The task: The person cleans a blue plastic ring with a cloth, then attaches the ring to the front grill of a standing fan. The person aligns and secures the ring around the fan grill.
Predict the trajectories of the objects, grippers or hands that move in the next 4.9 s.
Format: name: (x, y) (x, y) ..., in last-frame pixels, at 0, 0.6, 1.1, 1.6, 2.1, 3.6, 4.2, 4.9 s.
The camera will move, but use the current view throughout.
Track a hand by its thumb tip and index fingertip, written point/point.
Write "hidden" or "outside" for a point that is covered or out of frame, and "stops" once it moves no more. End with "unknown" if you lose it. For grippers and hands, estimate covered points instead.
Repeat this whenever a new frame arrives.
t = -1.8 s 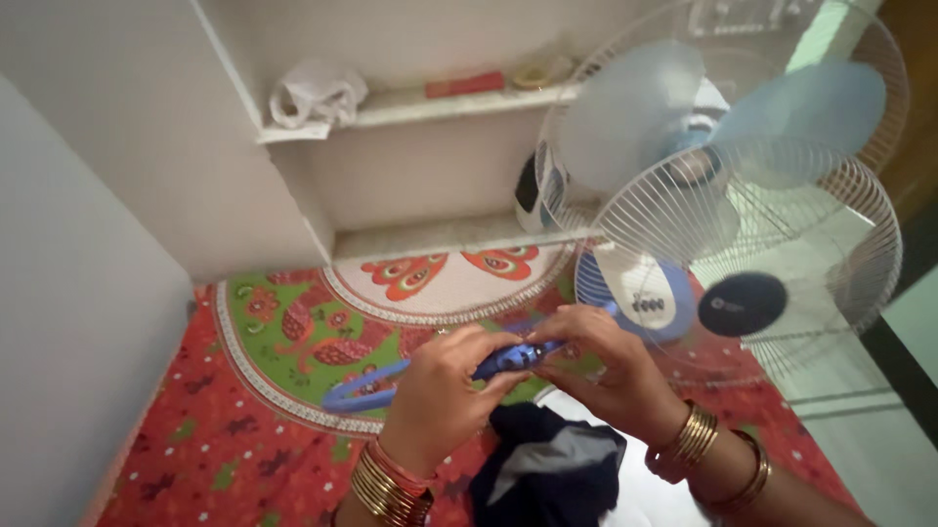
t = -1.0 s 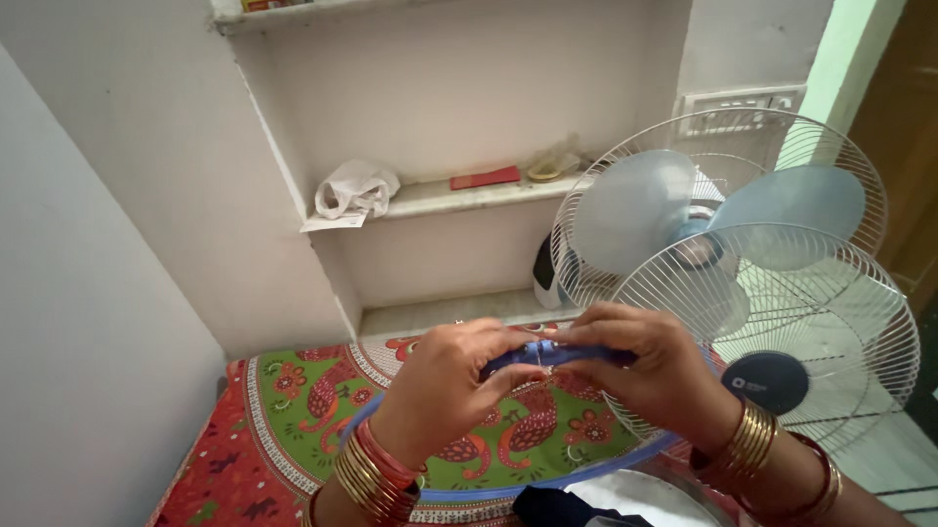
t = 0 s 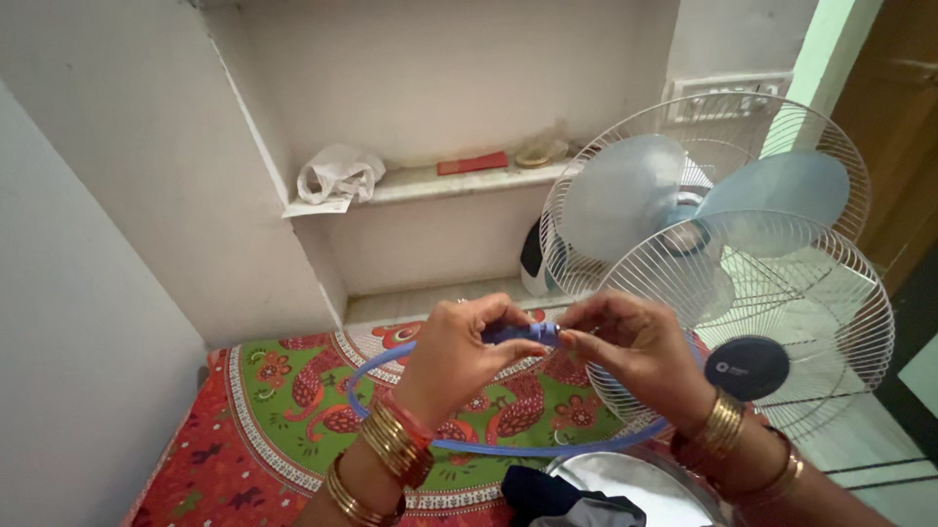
left hand: (541, 352)/(520, 331) (530, 345)/(540, 340) (536, 345)/(539, 342) (535, 368)/(540, 348) (530, 379)/(545, 358) (551, 372)/(549, 337) (543, 384)/(538, 337) (537, 388)/(537, 358)
right hand: (570, 339)/(563, 326) (573, 358)/(566, 347) (574, 357)/(571, 347) (573, 371)/(572, 360) (560, 382)/(554, 369) (563, 363)/(563, 347) (571, 378)/(562, 353) (569, 385)/(558, 363)

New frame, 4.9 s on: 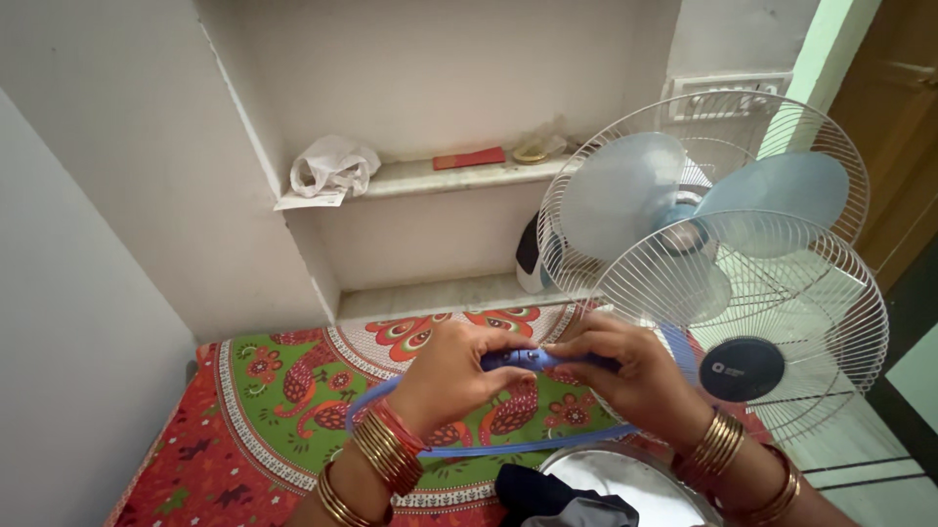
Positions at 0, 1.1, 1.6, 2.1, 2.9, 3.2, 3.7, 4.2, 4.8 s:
left hand: (530, 379)/(530, 350) (532, 361)/(533, 337) (535, 359)/(544, 335) (536, 362)/(546, 339) (549, 367)/(555, 341) (552, 369)/(559, 343) (556, 371)/(558, 346) stops
right hand: (562, 376)/(551, 355) (561, 356)/(561, 340) (555, 370)/(562, 336) (562, 368)/(565, 327) (565, 348)/(574, 347) (564, 356)/(573, 356) (568, 361)/(579, 358) (568, 355)/(575, 354) (571, 343)/(577, 352)

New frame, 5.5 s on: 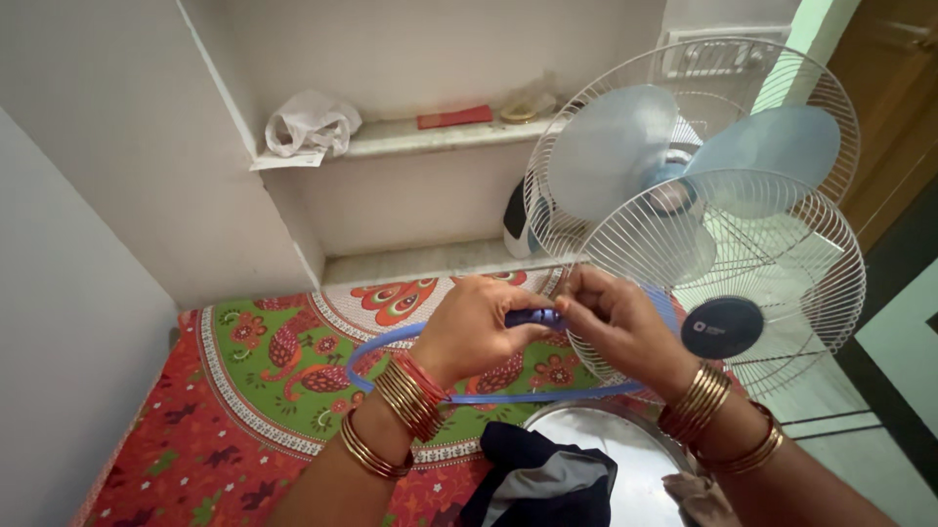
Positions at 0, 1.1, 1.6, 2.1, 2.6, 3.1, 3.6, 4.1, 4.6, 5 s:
blue plastic ring: (516, 351) (520, 348) (519, 349) (519, 350) (519, 350) (518, 349) (522, 342) (545, 318) (603, 319) (671, 317)
left hand: (548, 332)/(557, 305) (545, 330)/(551, 309) (549, 332)/(555, 306) (551, 333)/(553, 309) (549, 327)/(553, 303) (552, 329)/(551, 306) (554, 321)/(557, 295) (600, 271)/(605, 243) (637, 264)/(646, 238) (701, 257)/(706, 228)
right hand: (561, 306)/(566, 313) (564, 328)/(568, 313) (562, 327)/(568, 316) (563, 328)/(568, 314) (563, 328)/(568, 312) (569, 323)/(571, 305) (572, 314)/(574, 296) (613, 264)/(621, 241) (658, 260)/(662, 240) (725, 261)/(727, 225)

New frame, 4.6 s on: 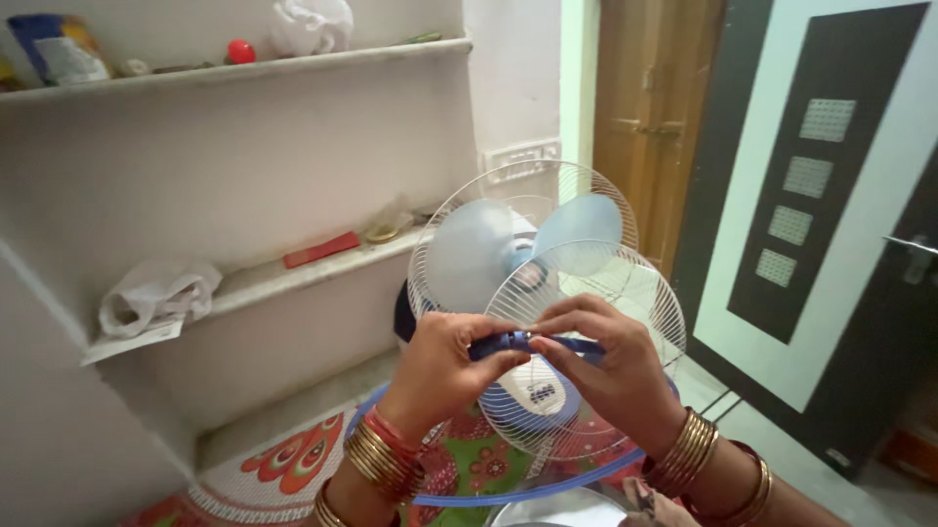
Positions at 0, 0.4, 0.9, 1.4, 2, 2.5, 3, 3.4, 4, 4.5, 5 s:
blue plastic ring: (513, 419) (565, 396) (609, 361) (573, 361) (552, 353) (544, 352) (554, 381) (555, 374) (559, 375) (560, 369) (570, 360)
white wire front fan grill with dark hub: (580, 351) (580, 351) (580, 351) (580, 351) (566, 344) (560, 340) (556, 353) (567, 350) (576, 361) (577, 362) (595, 353)
left hand: (523, 361)/(522, 335) (567, 338)/(562, 314) (515, 288)/(512, 273) (454, 320)/(455, 315) (422, 336)/(422, 329) (381, 361)/(386, 352) (399, 374)/(403, 371) (406, 362)/(399, 357) (403, 364)/(402, 364) (403, 387)/(412, 386) (432, 339)/(435, 341)
right hand: (537, 351)/(534, 333) (585, 336)/(575, 308) (705, 322)/(698, 302) (692, 345)/(672, 354) (659, 327)/(642, 327) (641, 284)/(626, 292) (618, 289)/(614, 306) (613, 308)/(602, 290) (626, 310)/(621, 300) (642, 299)/(645, 319) (671, 292)/(665, 321)

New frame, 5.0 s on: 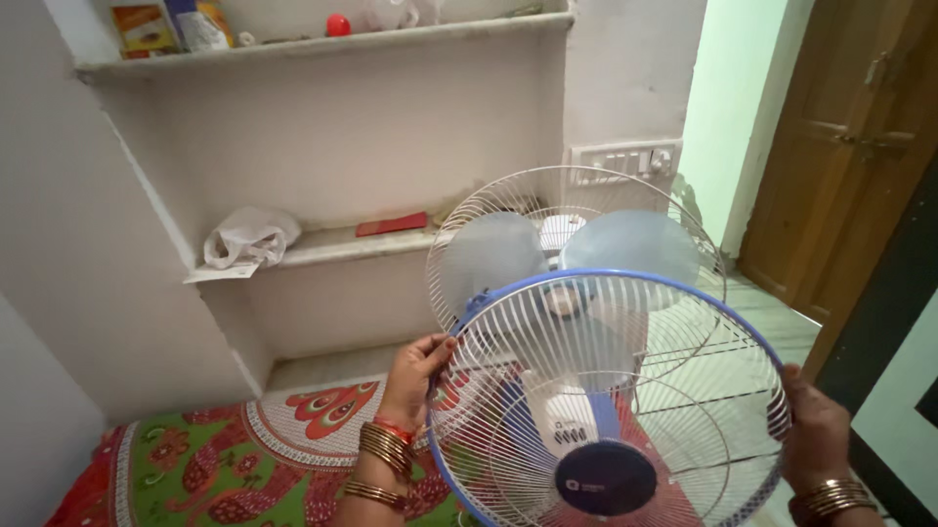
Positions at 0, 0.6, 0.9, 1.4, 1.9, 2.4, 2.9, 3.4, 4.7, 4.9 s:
blue plastic ring: (607, 413) (478, 408) (410, 417) (373, 434) (288, 472) (289, 469) (323, 458) (333, 465) (396, 430) (370, 435)
white wire front fan grill with dark hub: (607, 422) (476, 423) (399, 431) (364, 442) (267, 482) (279, 475) (311, 466) (317, 475) (381, 440) (355, 447)
left hand: (450, 343)/(458, 345) (368, 329)/(376, 320) (272, 377)/(280, 366) (230, 447)/(245, 430) (289, 354)/(292, 344) (245, 365)/(237, 364) (215, 384)/(215, 377) (265, 377)/(274, 363) (251, 438)/(268, 430) (240, 397)/(257, 390)
right hand: (784, 371)/(769, 404) (654, 386)/(619, 407) (562, 366)/(545, 396) (446, 320)/(465, 342) (341, 343)/(363, 346) (416, 352)/(417, 343) (484, 384)/(475, 384) (386, 345)/(389, 328) (447, 317)/(455, 316) (471, 333)/(472, 335)

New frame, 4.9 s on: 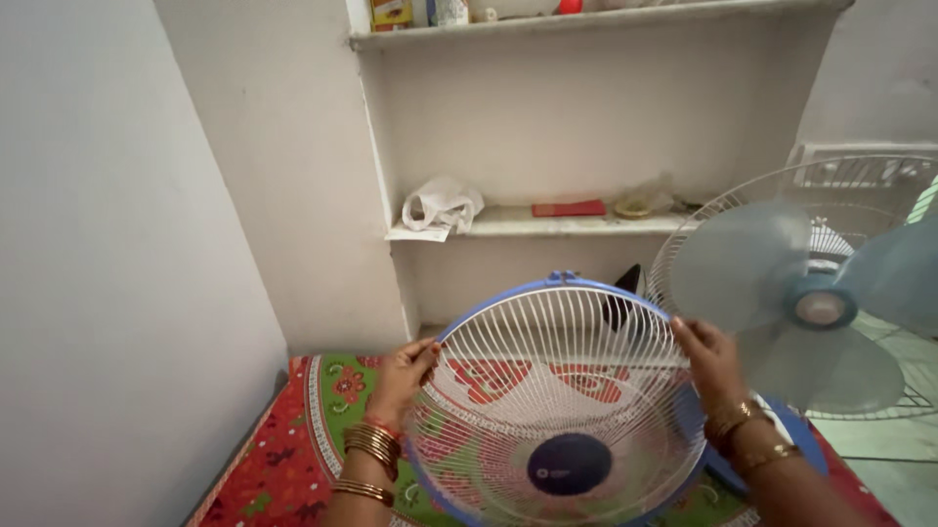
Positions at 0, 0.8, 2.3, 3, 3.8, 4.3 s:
blue plastic ring: (557, 407) (556, 415) (579, 421) (528, 487) (501, 517) (492, 510)
white wire front fan grill with dark hub: (560, 416) (560, 425) (581, 430) (522, 489) (500, 518) (493, 522)
left hand: (438, 345)/(447, 342) (452, 338)/(458, 329) (441, 365)/(448, 381) (390, 468)/(390, 444) (373, 456)/(380, 469) (376, 439)/(377, 443)
right hand: (676, 323)/(667, 326) (629, 316)/(633, 307) (630, 306)/(633, 323) outside/(600, 525) (595, 416)/(599, 449) (589, 425)/(594, 443)

